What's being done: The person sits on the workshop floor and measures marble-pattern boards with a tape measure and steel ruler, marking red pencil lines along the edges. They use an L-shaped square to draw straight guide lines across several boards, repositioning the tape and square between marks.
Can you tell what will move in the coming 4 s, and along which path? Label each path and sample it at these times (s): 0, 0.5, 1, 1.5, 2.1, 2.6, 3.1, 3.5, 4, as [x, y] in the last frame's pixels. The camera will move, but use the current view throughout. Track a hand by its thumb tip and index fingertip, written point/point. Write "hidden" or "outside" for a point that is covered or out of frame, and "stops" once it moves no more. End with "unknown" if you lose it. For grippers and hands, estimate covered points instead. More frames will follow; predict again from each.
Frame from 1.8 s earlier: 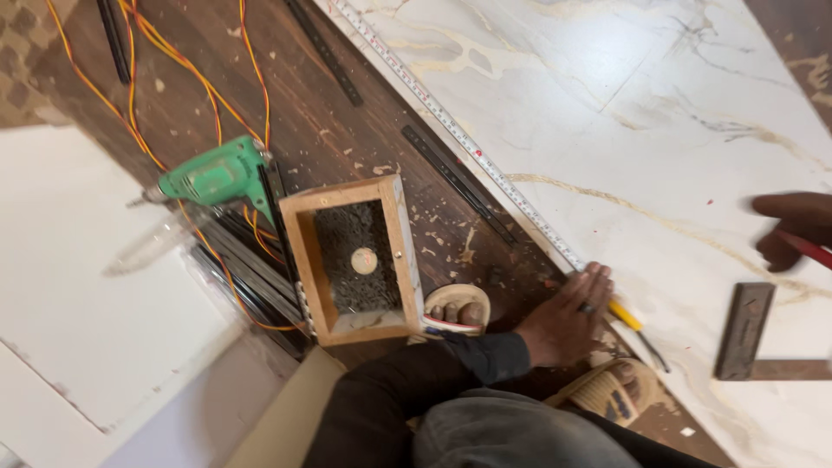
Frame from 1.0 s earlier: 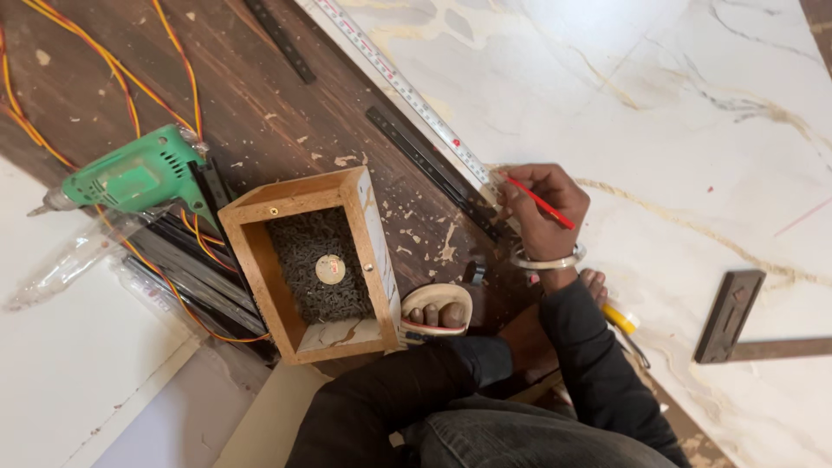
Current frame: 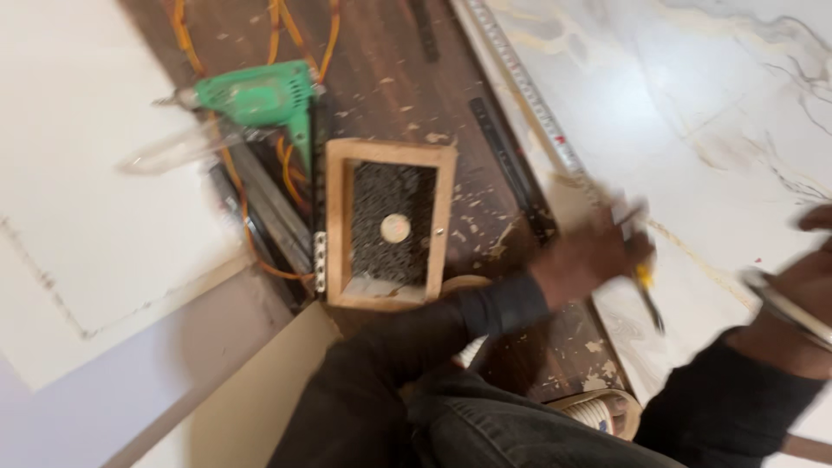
red pencil: [632, 263] [675, 311] [726, 366] [557, 313] [580, 316] [568, 325] [562, 333] stops
yellow tape measure: [642, 270] [535, 100] [510, 223] stops
small dark pencil sharpener: [520, 279] [520, 279] [519, 278] [517, 278] [569, 300] [596, 329] [574, 334] [578, 337] [577, 346]
left hand: [603, 262]/[651, 247] [524, 132]/[523, 78] [520, 304]/[547, 263] [510, 285]/[509, 258] [554, 283]/[553, 282] [581, 338]/[583, 312] [560, 350]/[575, 315] [554, 344]/[580, 313] [556, 353]/[582, 324]
right hand: [792, 207]/[769, 199] [708, 212]/[689, 207] [768, 366]/[701, 350] [567, 331]/[565, 309] [584, 332]/[591, 312] [574, 331]/[569, 326] [568, 333]/[557, 335] [573, 339]/[562, 338] [572, 339]/[562, 346]

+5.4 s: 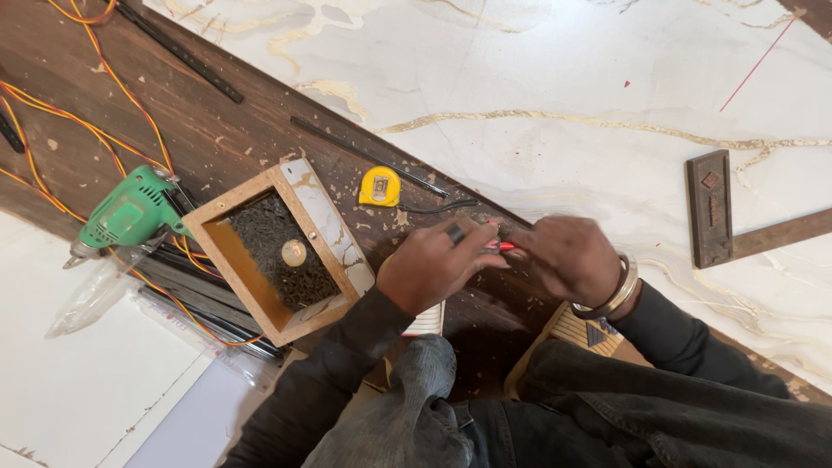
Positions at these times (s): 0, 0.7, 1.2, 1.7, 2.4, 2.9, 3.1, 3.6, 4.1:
red pencil: [508, 246] [503, 248] [525, 230] [548, 211] [515, 238] [534, 241] [517, 238] [582, 201] [555, 228]
small dark pencil sharpener: [490, 246] [491, 247] [493, 255] [458, 229] [491, 234] [500, 237] [496, 234] [428, 215] [483, 222]
left hand: [496, 265]/[491, 224] [497, 260]/[491, 225] [488, 255]/[490, 232] [465, 253]/[457, 214] [508, 258]/[492, 223] [510, 261]/[495, 233] [507, 254]/[490, 227] [438, 229]/[428, 201] [500, 249]/[486, 211]
right hand: [511, 251]/[506, 239] [511, 247]/[501, 246] [513, 253]/[505, 267] [564, 216]/[550, 223] [520, 246]/[514, 229] [523, 250]/[516, 251] [525, 245]/[519, 232] [599, 207]/[591, 210] [554, 235]/[546, 221]

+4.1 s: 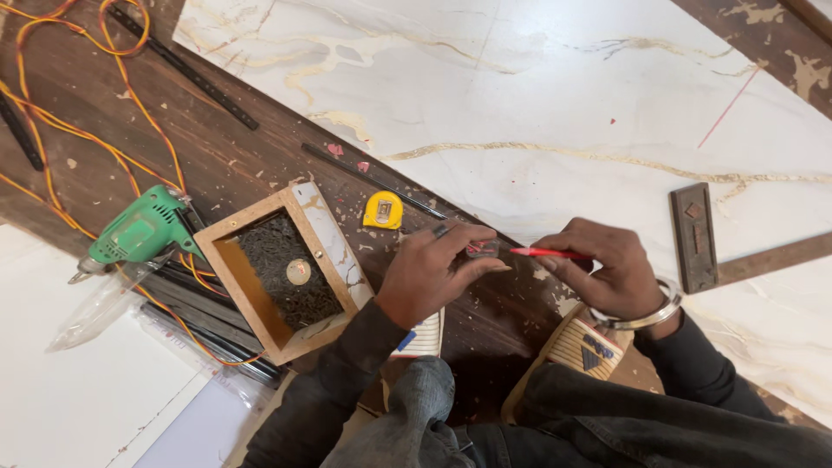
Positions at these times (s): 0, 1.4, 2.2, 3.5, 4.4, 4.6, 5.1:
red pencil: [551, 254] [515, 228] [649, 199] [570, 210] [573, 198] [573, 198] [608, 209]
yellow tape measure: [382, 211] [490, 270] [624, 235] [544, 240] [549, 229] [550, 228] [577, 242]
left hand: [499, 272]/[486, 236] [500, 274]/[501, 245] [174, 52]/[216, 83] [520, 251]/[521, 199] [521, 248]/[531, 199] [515, 249]/[531, 202] [532, 249]/[554, 217]
right hand: [550, 260]/[542, 247] [507, 243]/[496, 228] [619, 215]/[616, 209] [543, 229]/[569, 241] [549, 215]/[560, 215] [549, 214]/[562, 211] [569, 229]/[578, 221]

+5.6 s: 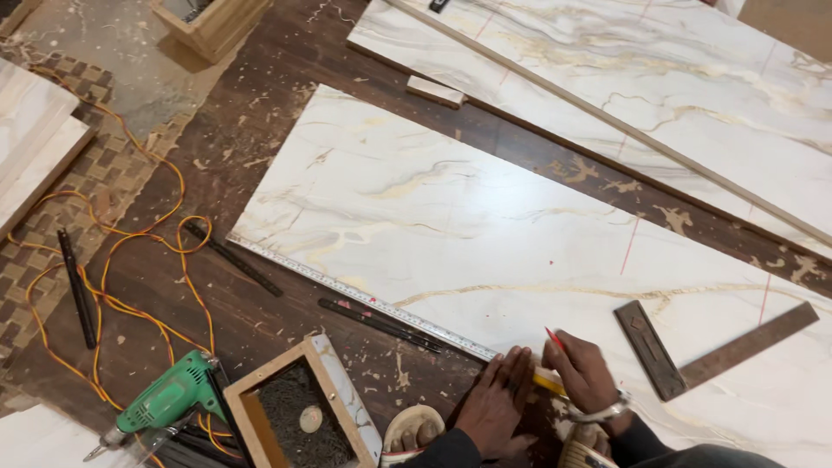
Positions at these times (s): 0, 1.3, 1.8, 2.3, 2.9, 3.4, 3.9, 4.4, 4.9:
red pencil: [556, 342] [470, 298] [503, 216] [419, 297] [451, 320] [439, 324] stops
yellow tape measure: [549, 381] [541, 378] [556, 385] [561, 387] [567, 393] [569, 399] [573, 400] hidden hidden
left hand: [535, 438]/[527, 362] [550, 441]/[535, 366] [546, 433]/[535, 366] [549, 430]/[538, 370] [553, 446]/[543, 385] [557, 459]/[548, 397] [554, 467]/[547, 404] unknown
right hand: [548, 344]/[549, 359] [460, 298]/[455, 296] [472, 241]/[470, 240] [409, 286]/[398, 290] [435, 316]/[429, 314] [426, 320]/[420, 315] stops

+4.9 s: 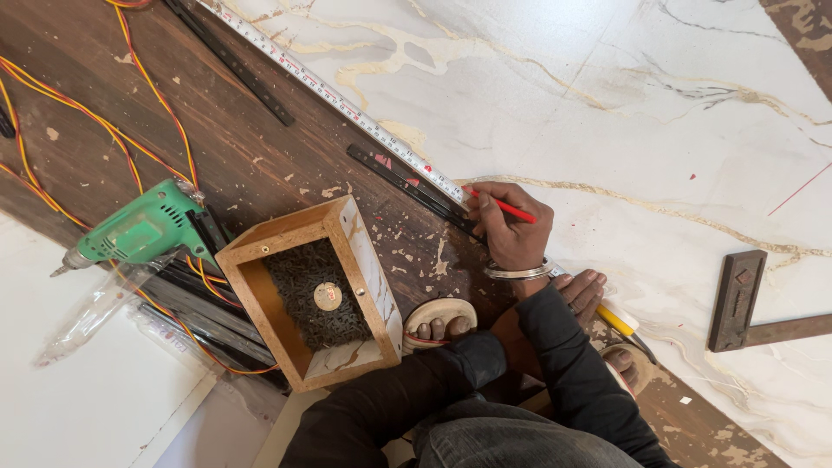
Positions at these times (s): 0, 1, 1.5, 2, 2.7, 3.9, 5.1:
red pencil: [501, 205] [501, 203] [637, 169] outside [550, 251] [614, 222] [547, 242]
right hand: [486, 193]/[477, 185] [487, 191]/[478, 184] [624, 147]/[609, 141] [785, 176]/[775, 164] [536, 247]/[526, 235] [595, 222]/[580, 203] [531, 235]/[523, 224]

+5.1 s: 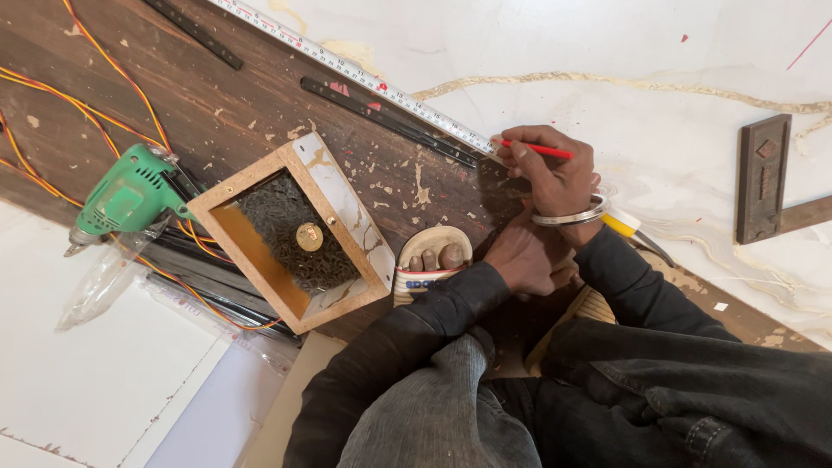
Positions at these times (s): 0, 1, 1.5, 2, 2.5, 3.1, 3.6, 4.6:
red pencil: [536, 148] [534, 148] [533, 148] [533, 148] [536, 145] [617, 139] [536, 139] [478, 118]
left hand: [569, 269]/[558, 250] [566, 266]/[560, 242] [564, 266]/[558, 245] [564, 266]/[556, 245] [566, 265]/[557, 242] [573, 251]/[593, 194] [562, 261]/[562, 233] [574, 266]/[587, 237]
right hand: [516, 143]/[507, 135] [515, 142]/[505, 135] [515, 141]/[505, 136] [516, 141]/[505, 137] [518, 140]/[506, 134] [599, 119]/[582, 111] [542, 126]/[513, 119] [465, 112]/[455, 103]

